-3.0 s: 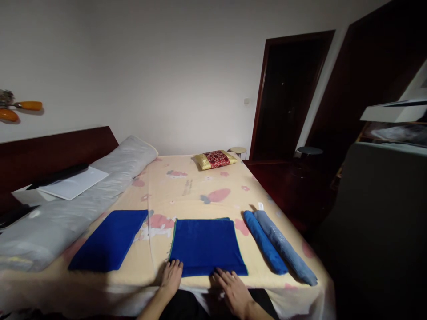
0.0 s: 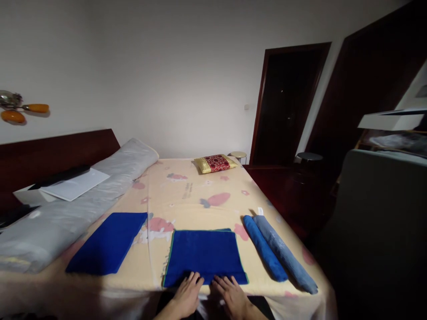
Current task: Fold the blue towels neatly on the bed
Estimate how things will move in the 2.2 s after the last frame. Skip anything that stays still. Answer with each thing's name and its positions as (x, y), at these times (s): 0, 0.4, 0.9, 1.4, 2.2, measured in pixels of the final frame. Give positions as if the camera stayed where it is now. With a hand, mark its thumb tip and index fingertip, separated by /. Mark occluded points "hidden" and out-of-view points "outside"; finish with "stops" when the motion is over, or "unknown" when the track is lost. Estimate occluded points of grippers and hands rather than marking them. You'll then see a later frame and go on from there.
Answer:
left hand: (196, 298)/(205, 279) (172, 292)/(182, 278) (166, 279)/(174, 275) (166, 280)/(172, 272) (171, 289)/(178, 267)
right hand: (227, 309)/(212, 281) (238, 291)/(233, 282) (244, 276)/(238, 276) (244, 281)/(238, 271) (236, 291)/(230, 277)

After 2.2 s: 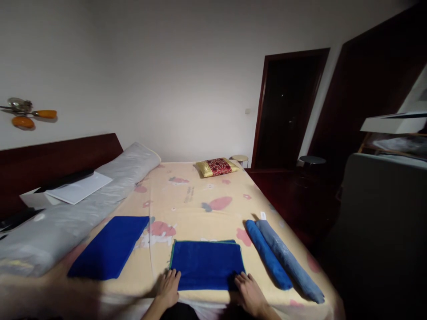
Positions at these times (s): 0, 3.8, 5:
left hand: (173, 295)/(180, 272) (172, 282)/(177, 267) (174, 284)/(183, 272)
right hand: (239, 299)/(233, 284) (249, 283)/(242, 271) (251, 283)/(238, 273)

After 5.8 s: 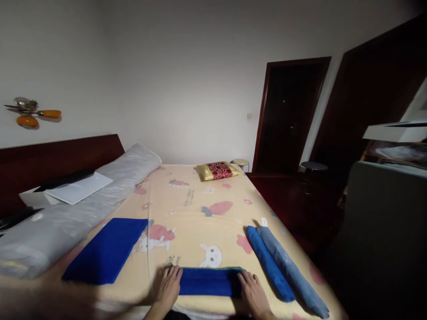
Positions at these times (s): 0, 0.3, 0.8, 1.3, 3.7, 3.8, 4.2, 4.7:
blue towel with green trim: (209, 282) (207, 281) (210, 281) (210, 283) (214, 279) (218, 270) (245, 205) (272, 258)
left hand: (175, 284)/(183, 270) outside/(210, 293) (173, 290)/(182, 277) (173, 283)/(183, 270) unknown
right hand: (249, 290)/(237, 274) outside/(215, 291) (253, 292)/(241, 282) (253, 286)/(240, 270) (223, 237)/(219, 233) (228, 227)/(224, 223) (260, 191)/(258, 187) (304, 301)/(297, 288)

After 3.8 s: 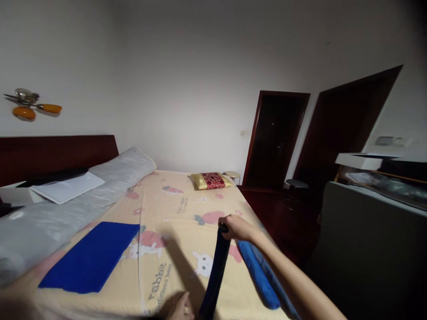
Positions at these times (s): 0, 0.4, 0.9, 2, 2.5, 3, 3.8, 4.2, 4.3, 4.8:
blue towel with green trim: (218, 268) (241, 212) (260, 263) (259, 255) stops
blue towel with white tag: (93, 256) (93, 256) (93, 256) hidden (101, 252) (141, 251) (207, 302) (223, 302) (222, 303) (203, 288)
left hand: (187, 319)/(191, 294) (181, 313)/(187, 295) (180, 313)/(187, 299) unknown
right hand: (225, 231)/(221, 227) (254, 200)/(252, 197) (287, 307)/(282, 295) unknown

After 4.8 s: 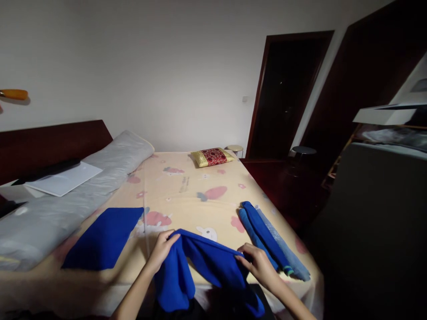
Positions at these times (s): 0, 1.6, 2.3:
blue towel with white tag: (206, 262) (194, 275) (183, 217)
left hand: (180, 234)/(179, 239) (119, 247)/(115, 248) (116, 222)/(114, 222)
right hand: (235, 255)/(238, 260) (275, 240)/(288, 245) (250, 217)/(249, 217)

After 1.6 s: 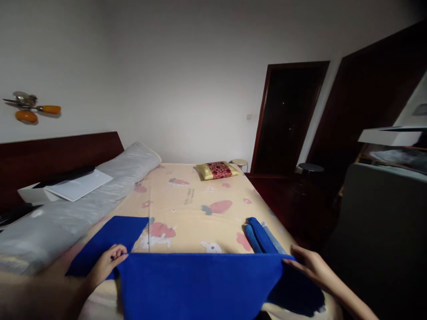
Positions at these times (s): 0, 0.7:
blue towel with white tag: (202, 284) (191, 225)
left hand: (128, 253)/(123, 254) (126, 227)/(124, 228)
right hand: (282, 256)/(297, 262) (256, 231)/(255, 232)

